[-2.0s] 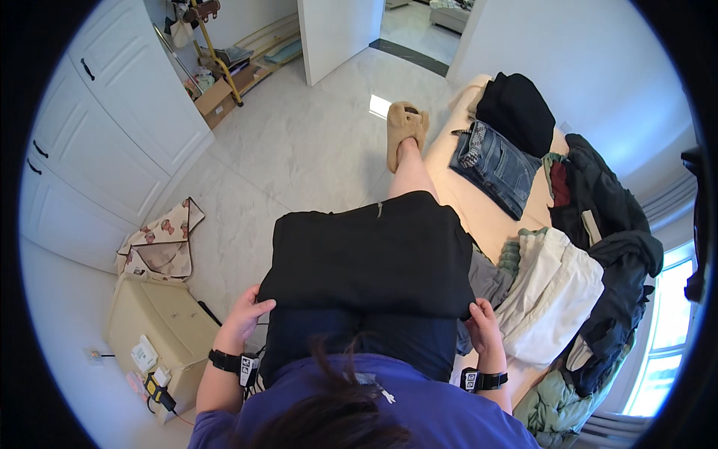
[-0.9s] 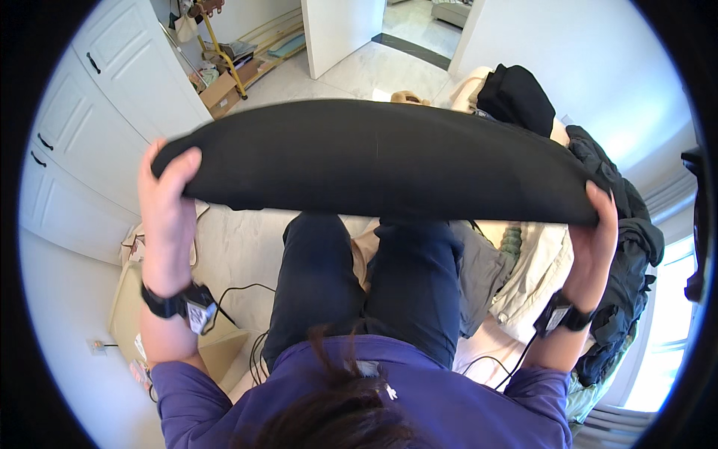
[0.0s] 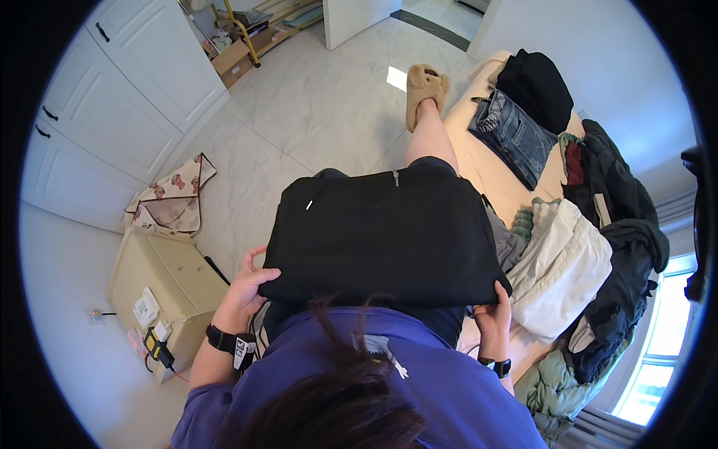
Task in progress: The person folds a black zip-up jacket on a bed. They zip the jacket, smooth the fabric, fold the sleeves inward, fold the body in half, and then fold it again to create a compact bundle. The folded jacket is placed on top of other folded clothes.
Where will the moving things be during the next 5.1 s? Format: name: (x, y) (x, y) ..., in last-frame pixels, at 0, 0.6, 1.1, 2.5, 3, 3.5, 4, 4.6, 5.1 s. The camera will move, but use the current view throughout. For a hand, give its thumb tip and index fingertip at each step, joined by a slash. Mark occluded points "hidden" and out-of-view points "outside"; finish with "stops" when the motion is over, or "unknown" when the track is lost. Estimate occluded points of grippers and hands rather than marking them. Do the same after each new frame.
black folded jacket: (384, 240) (392, 239) (432, 192) (351, 235) (345, 233) (337, 244) (538, 198) (498, 244) (513, 231)
left hand: (278, 272)/(265, 246) (218, 257)/(238, 225) (186, 203)/(214, 152) (294, 273)/(295, 253) (258, 239)/(269, 242) (275, 225)/(291, 188) (490, 195)/(477, 176) (368, 176)/(363, 176) (416, 240)/(417, 209)
right hand: (498, 283)/(492, 276) (568, 217)/(561, 201) (612, 227)/(607, 205) (399, 283)/(397, 239) (381, 273)/(370, 234) (384, 230)/(370, 235) (574, 240)/(563, 227) (481, 268)/(511, 255) (476, 288)/(482, 278)

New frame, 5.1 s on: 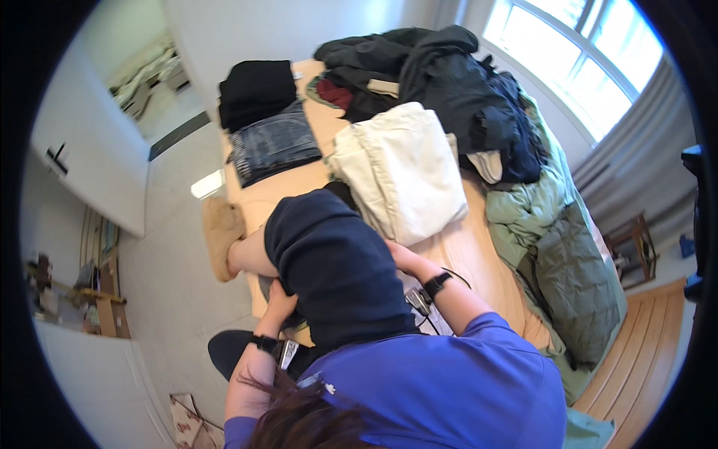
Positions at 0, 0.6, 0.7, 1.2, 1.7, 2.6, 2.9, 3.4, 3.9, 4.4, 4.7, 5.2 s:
black folded jacket: (341, 194) (341, 194) (341, 194) (341, 194) (341, 194) (341, 194) (341, 194) (341, 194) (341, 194) (341, 194) (341, 194) (319, 239)
stack of folded white and green clothes: (399, 174) (399, 170) (399, 170) (397, 170) (396, 163) (571, 131) (666, 223) (608, 286) (607, 276) stops
stack of folded gray and olive clothes: (294, 317) (294, 317) (294, 317) (294, 317) (294, 317) (294, 317) (294, 317) (294, 317) (294, 317) (294, 317) (294, 317) (365, 250)
left hand: (301, 290)/(280, 273) (285, 307)/(274, 289) (284, 308)/(273, 291) (283, 306)/(272, 291) (281, 308)/(270, 292) (270, 290)/(267, 288) (268, 292)/(264, 282) (275, 297)/(269, 291) (285, 307)/(275, 300) (288, 301)/(282, 302) (273, 320)/(275, 328) (253, 342)/(257, 345)
right hand: (370, 259)/(369, 246) (438, 206)/(426, 205) (435, 208)/(438, 208) (422, 210)/(433, 218) (419, 199)/(403, 198) (616, 162)/(604, 138) (677, 253)/(675, 228) (584, 310)/(597, 309) (525, 241)/(512, 246) (380, 244)/(382, 240) (362, 248)/(367, 244) (348, 240)/(343, 236)

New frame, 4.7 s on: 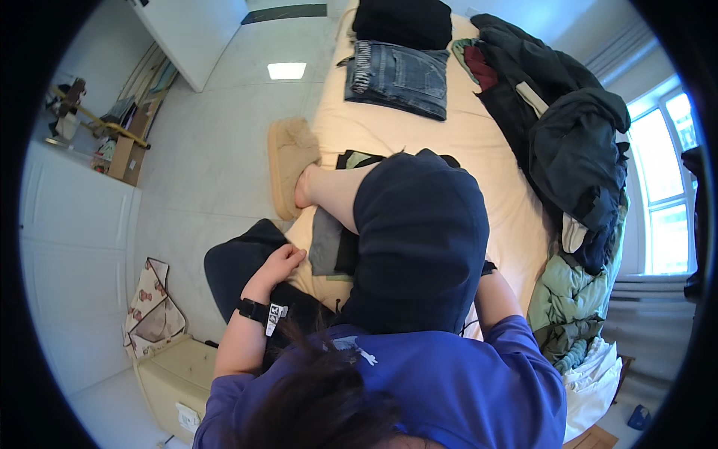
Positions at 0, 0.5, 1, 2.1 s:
black folded jacket: (349, 249) (401, 200) (489, 278) (496, 333)
stack of folded gray and olive clothes: (329, 241) (435, 239) (436, 256) (486, 306)
left hand: (305, 252)/(301, 259) (269, 260)/(271, 264) (261, 256)/(263, 261) (284, 249)/(285, 254)
right hand: (435, 233)/(436, 229) (431, 221)/(424, 212) (516, 300)/(508, 295) (552, 216)/(571, 215)

